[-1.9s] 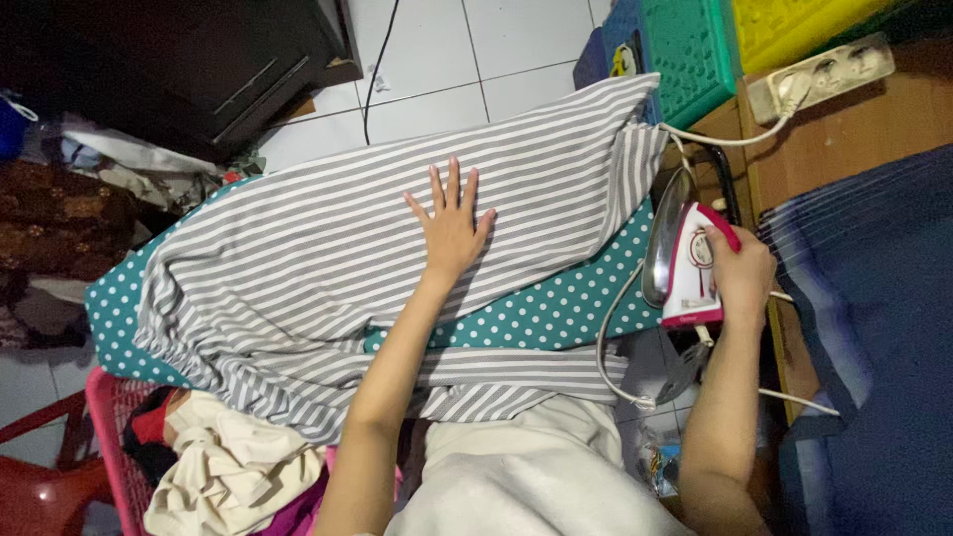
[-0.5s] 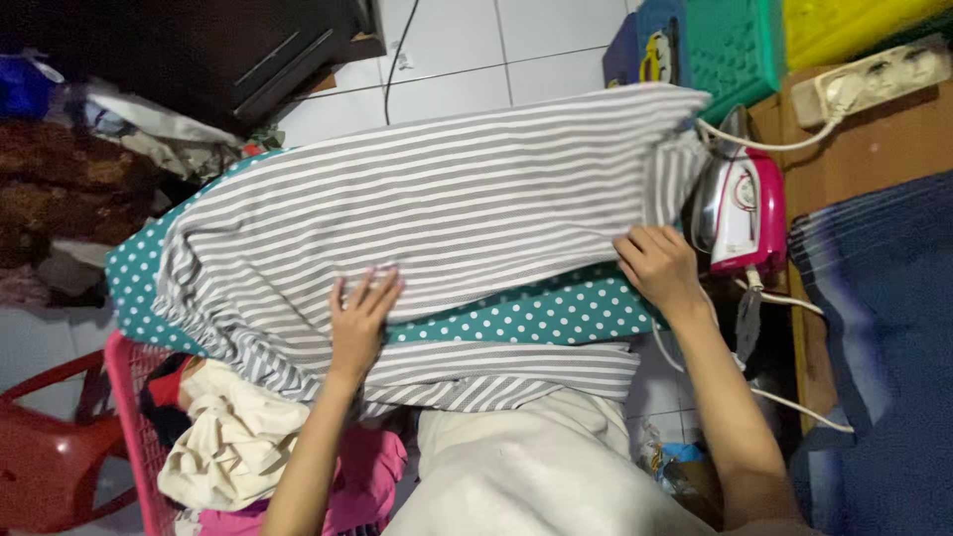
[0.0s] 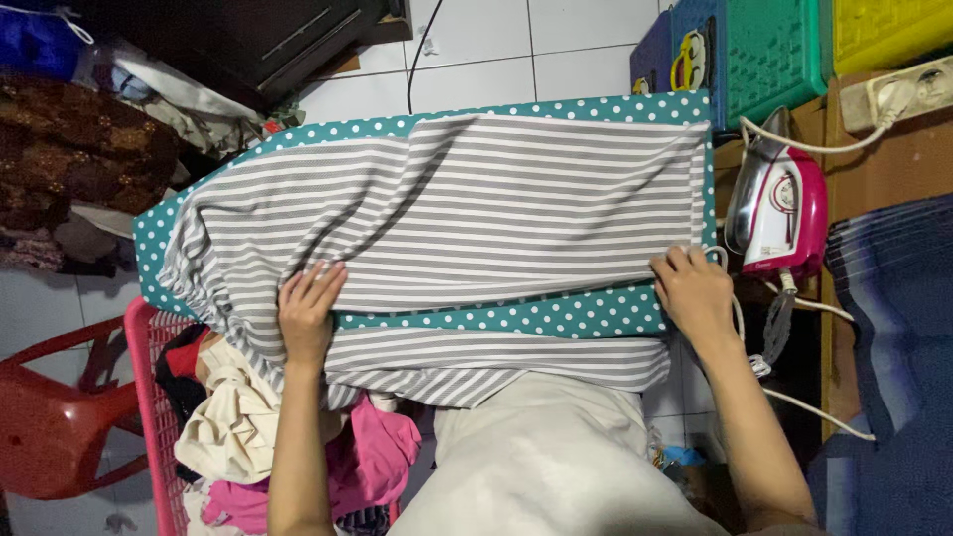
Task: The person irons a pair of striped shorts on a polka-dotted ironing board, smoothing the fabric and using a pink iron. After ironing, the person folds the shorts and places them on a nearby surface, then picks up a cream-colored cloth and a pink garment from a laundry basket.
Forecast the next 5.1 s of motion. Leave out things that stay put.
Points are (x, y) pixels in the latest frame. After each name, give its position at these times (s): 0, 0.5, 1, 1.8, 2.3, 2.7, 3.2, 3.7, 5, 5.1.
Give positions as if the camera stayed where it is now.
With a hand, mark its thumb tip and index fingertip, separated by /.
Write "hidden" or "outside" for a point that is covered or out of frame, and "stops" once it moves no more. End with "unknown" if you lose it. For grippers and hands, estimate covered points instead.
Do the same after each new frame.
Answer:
pink and white iron: (777, 205) (777, 205) (777, 205) (777, 205) (777, 205) (777, 205) (777, 205) (768, 213) (649, 224) (684, 234)
grey and white striped shorts: (432, 238) (429, 247) (433, 241) (422, 233) (419, 238) (414, 230) stops
left hand: (323, 294)/(346, 270) (366, 289)/(383, 271) (364, 202)/(335, 166) (458, 218)/(436, 176) (474, 230)/(460, 188) (474, 228)/(460, 187) (472, 225)/(458, 183) (522, 262)/(516, 215) (549, 221)/(529, 176) (570, 230)/(556, 182)
right hand: (656, 283)/(657, 265) (666, 255)/(682, 227) (572, 202)/(588, 156) (639, 223)/(656, 185) (584, 194)/(597, 149) (575, 200)/(614, 145) (735, 222)/(786, 191) (766, 216)/(798, 201) (645, 237)/(644, 199) (675, 248)/(679, 213)

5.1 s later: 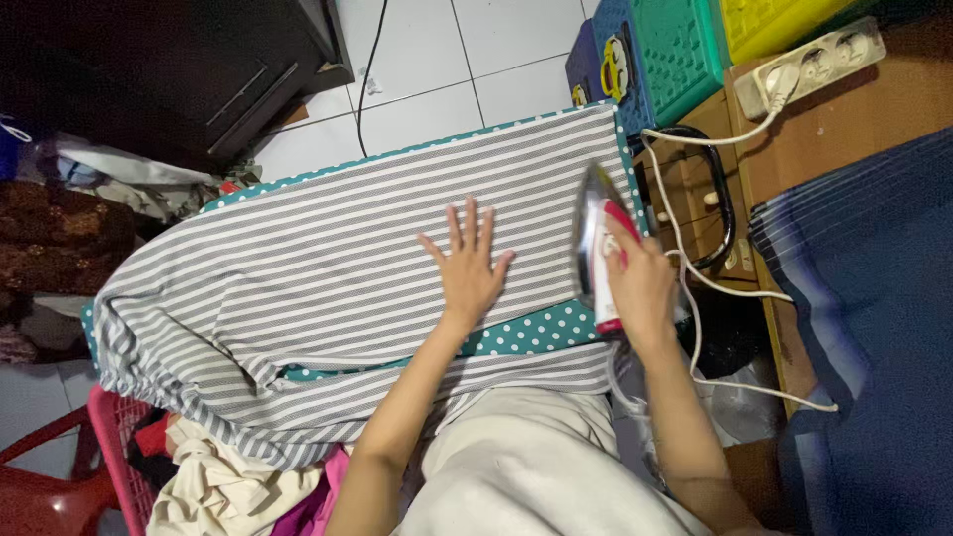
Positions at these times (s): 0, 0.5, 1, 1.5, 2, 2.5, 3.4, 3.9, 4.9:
pink and white iron: (606, 243) (632, 245) (543, 235) (587, 180) (594, 178) (539, 148) (411, 186) (318, 205) (266, 285)
left hand: (513, 249)/(490, 205) (553, 255)/(533, 209) (460, 234)/(438, 198) (459, 233)/(436, 196) (465, 257)/(441, 218) (485, 283)/(459, 240) (403, 284)/(367, 251) (305, 286)/(264, 263) (277, 305)/(217, 308)
right hand: (613, 253)/(610, 217) (640, 258)/(638, 220) (558, 252)/(542, 218) (602, 184)/(605, 139) (638, 182)/(626, 147) (589, 138)/(578, 124) (463, 159)/(450, 153) (371, 175)/(362, 168) (341, 254)/(323, 243)

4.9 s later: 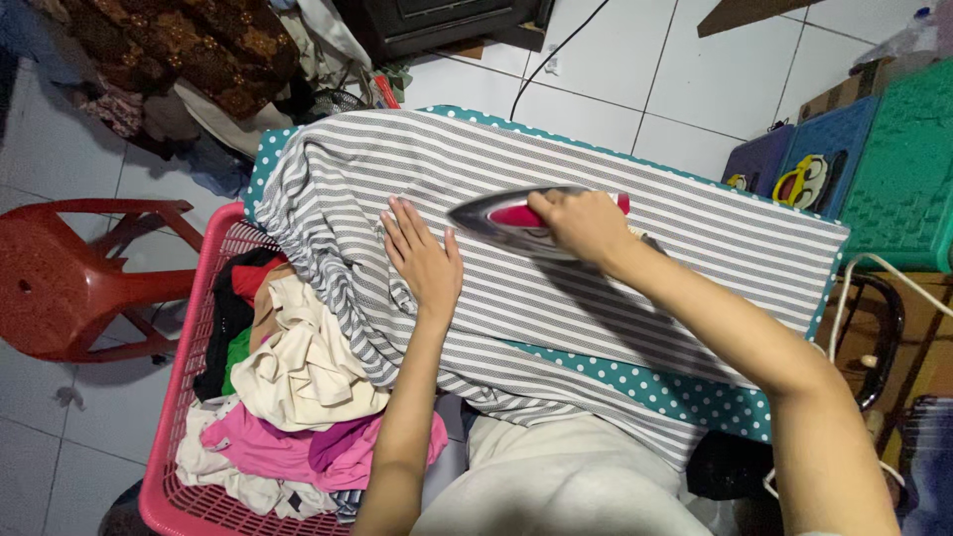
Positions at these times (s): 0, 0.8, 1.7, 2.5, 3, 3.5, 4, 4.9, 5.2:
pink and white iron: (518, 220) (498, 175) (543, 204) (573, 293) (530, 324) (492, 325) (501, 333) (634, 288) (663, 232)
left hand: (450, 230)/(402, 202) (458, 233)/(436, 204) (468, 236)/(438, 197) (470, 316)/(443, 282) (446, 359)/(418, 313) (444, 352)/(420, 323) (447, 328)/(417, 310) (553, 260)/(542, 217) (579, 257)/(557, 213)
right hand: (548, 219)/(539, 201) (530, 161)/(519, 146) (561, 200)/(566, 180) (572, 313)/(598, 286) (534, 339)/(557, 317) (488, 342)/(512, 321) (484, 364)/(506, 338) (634, 293)/(661, 291) (667, 227)/(694, 236)

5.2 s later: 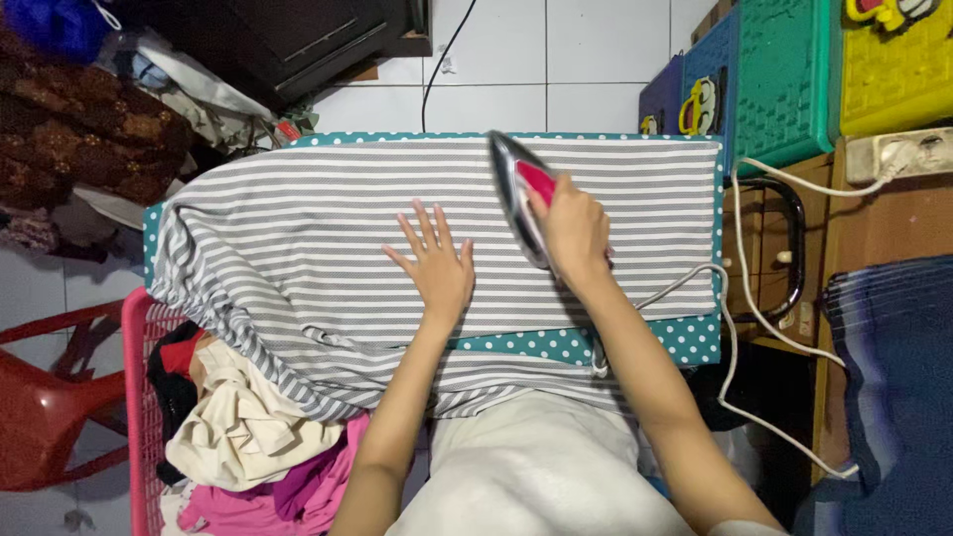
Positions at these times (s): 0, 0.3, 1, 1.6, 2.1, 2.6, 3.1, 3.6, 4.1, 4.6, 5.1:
pink and white iron: (529, 197) (627, 242) (673, 205) (701, 207) (653, 196) (602, 170) (512, 166) (436, 172) (400, 160) (412, 243) (346, 182)
left hand: (470, 241)/(435, 205) (527, 212)/(498, 170) (606, 261)/(599, 210) (588, 248)/(583, 201) (517, 213)/(493, 169) (565, 293)/(550, 242) (569, 298)/(562, 247) (502, 283)/(483, 239) (397, 267)/(356, 241) (434, 293)/(369, 284) (459, 309)/(398, 281)
right hand: (528, 191)/(560, 191) (629, 235)/(660, 242) (687, 190)/(713, 198) (714, 187)/(740, 202) (662, 197)/(691, 186) (610, 176)/(639, 156) (511, 166)/(536, 140) (436, 179)/(461, 150) (393, 161)/(417, 133) (412, 261)/(433, 227) (337, 183)/(358, 147)

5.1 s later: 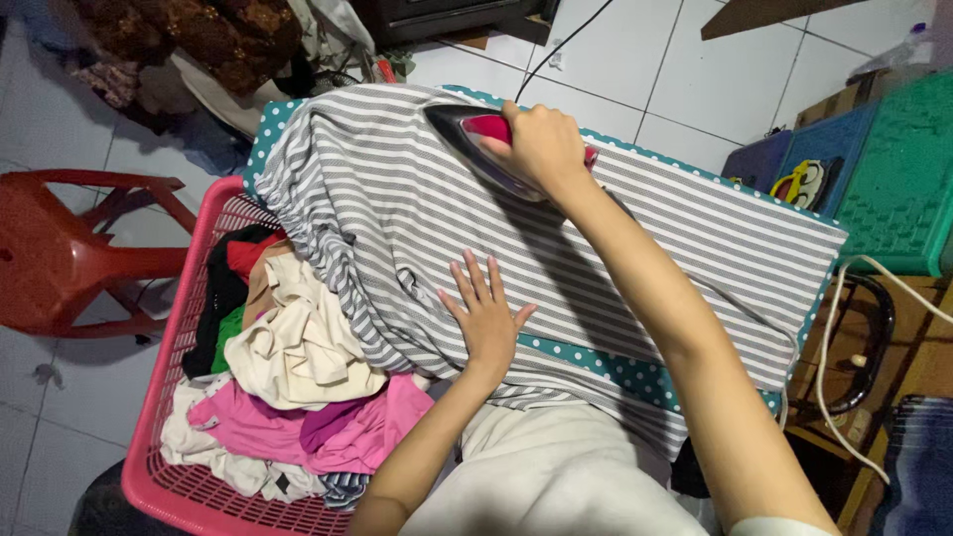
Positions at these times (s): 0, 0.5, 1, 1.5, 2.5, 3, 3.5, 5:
pink and white iron: (485, 146) (543, 256) (512, 307) (620, 297) (653, 247) (744, 338) (797, 278) (690, 299)
left hand: (536, 306)/(488, 259) (508, 284)/(444, 251) (475, 268)/(422, 226) (531, 264)/(501, 216) (571, 243)/(572, 200) (673, 276)/(671, 220) (681, 316)/(684, 262) (561, 275)/(552, 231)
right hand: (478, 145)/(509, 116) (540, 270)/(567, 242) (486, 334)/(506, 304) (619, 308)/(649, 296) (657, 242)/(693, 210) (754, 337)/(785, 321) (820, 268)/(847, 261) (694, 309)/(690, 275)

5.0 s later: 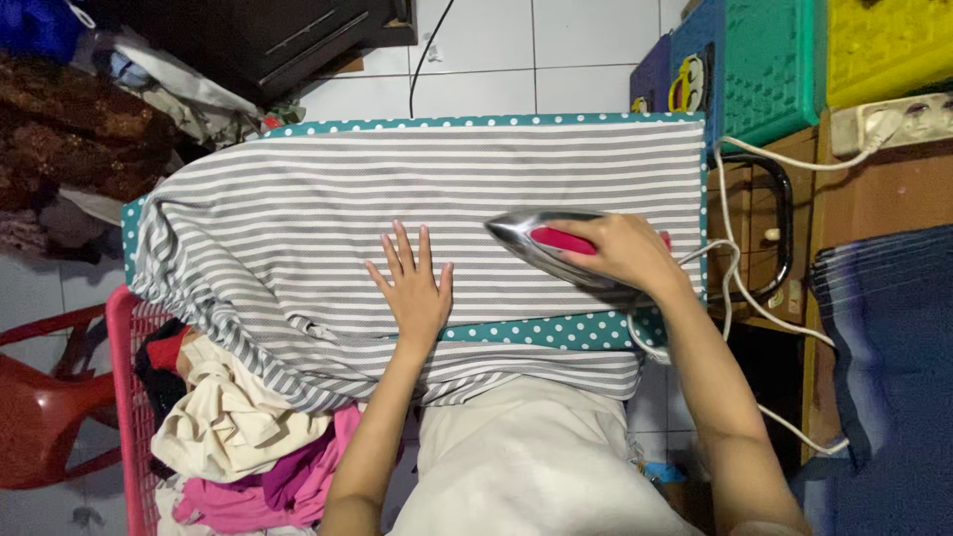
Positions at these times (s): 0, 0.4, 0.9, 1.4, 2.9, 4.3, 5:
pink and white iron: (557, 246) (456, 205) (525, 298) (544, 185) (644, 223) (595, 148) (478, 146)
left hand: (449, 264)/(423, 227) (426, 274)/(381, 246) (435, 239)/(404, 205) (474, 238)/(446, 199) (577, 257)/(570, 206) (583, 299)/(577, 245) (576, 313)/(574, 262)
right hand: (562, 253)/(551, 222) (453, 211)/(448, 180) (538, 326)/(512, 296) (545, 192)/(549, 158) (652, 215)/(680, 196) (598, 153)/(610, 117) (467, 147)/(491, 126)

